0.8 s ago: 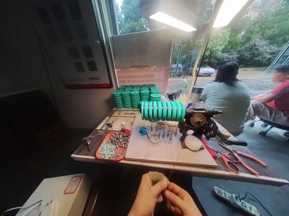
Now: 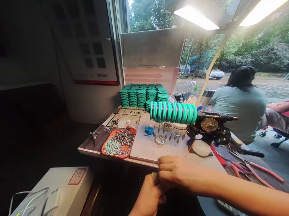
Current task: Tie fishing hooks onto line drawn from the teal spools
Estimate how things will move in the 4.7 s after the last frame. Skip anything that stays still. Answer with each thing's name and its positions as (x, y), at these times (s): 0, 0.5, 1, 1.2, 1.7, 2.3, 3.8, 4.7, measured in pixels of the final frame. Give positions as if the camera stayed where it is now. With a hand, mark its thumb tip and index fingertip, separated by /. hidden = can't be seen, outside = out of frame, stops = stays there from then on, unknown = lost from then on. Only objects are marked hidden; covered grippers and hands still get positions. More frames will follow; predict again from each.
left hand: (173, 174)/(165, 190) (181, 188)/(179, 191) (163, 172)/(167, 177) (172, 173)/(172, 181) (161, 170)/(166, 166) (164, 174)/(169, 174) (171, 179)/(171, 185) (168, 175)/(169, 182)
right hand: (166, 183)/(166, 183) (197, 201)/(186, 188) (165, 186)/(163, 184) (163, 176)/(164, 177) (159, 156)/(163, 159) (157, 158)/(161, 161) (166, 189)/(165, 186) (161, 162)/(161, 164)

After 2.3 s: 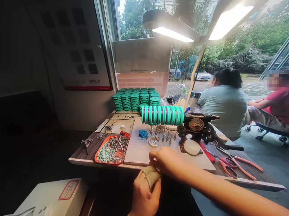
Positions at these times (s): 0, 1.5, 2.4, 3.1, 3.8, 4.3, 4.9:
thin red fishing line: hidden hidden hidden (173, 173) (169, 174) (168, 177) (169, 174)
left hand: (159, 178)/(163, 177) (166, 181)/(166, 188) (162, 178)/(164, 185) (165, 186)/(168, 189) (166, 185)/(162, 186) (162, 190)/(167, 184) (167, 185)/(164, 188)
right hand: (151, 162)/(156, 164) (160, 193)/(159, 190) (155, 165)/(156, 168) (175, 209)/(169, 205) (174, 204)/(164, 195) (156, 168)/(158, 176) (171, 205)/(162, 191)

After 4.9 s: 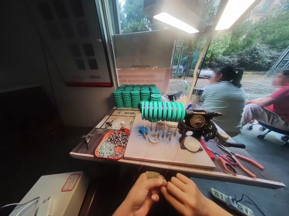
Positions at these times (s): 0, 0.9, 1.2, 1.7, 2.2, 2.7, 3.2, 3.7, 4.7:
thin red fishing line: (168, 170) (171, 169) (170, 170) (172, 170) (177, 163) (173, 170) hidden hidden (164, 173)
small metal fishing hook: (163, 179) (165, 182) (164, 182) (167, 182) (169, 183) (168, 182) hidden hidden hidden
left hand: (165, 181)/(162, 183) (167, 181)/(165, 184) (167, 180)/(162, 184) (170, 184)/(167, 185) (170, 188)/(171, 187) (168, 181)/(165, 183) (163, 181)/(161, 177) (160, 175)/(160, 176) (156, 184)/(162, 178)
right hand: (169, 199)/(161, 186) (168, 208)/(164, 198) (167, 214)/(177, 214) (179, 202)/(182, 208) (161, 173)/(163, 181) (170, 197)/(176, 204) (153, 170)/(154, 176) (149, 161)/(148, 162) (147, 159)/(149, 165)

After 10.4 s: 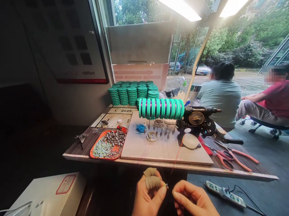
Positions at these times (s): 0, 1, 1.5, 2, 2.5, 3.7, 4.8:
thin red fishing line: (173, 170) (169, 170) (167, 169) (169, 170) (168, 167) (174, 154) (174, 153)
small metal fishing hook: (167, 187) (163, 182) (161, 180) (163, 186) (161, 180) (164, 184) (165, 185)
left hand: (167, 187)/(166, 190) (150, 178)/(153, 172) (162, 182)/(158, 181) (165, 185)/(162, 187) (163, 181)/(160, 187) (167, 181)/(163, 187) (167, 180)/(166, 186)
right hand: (176, 189)/(171, 198) (143, 163)/(141, 163) (171, 198)/(161, 186) (169, 202)/(162, 192) unknown

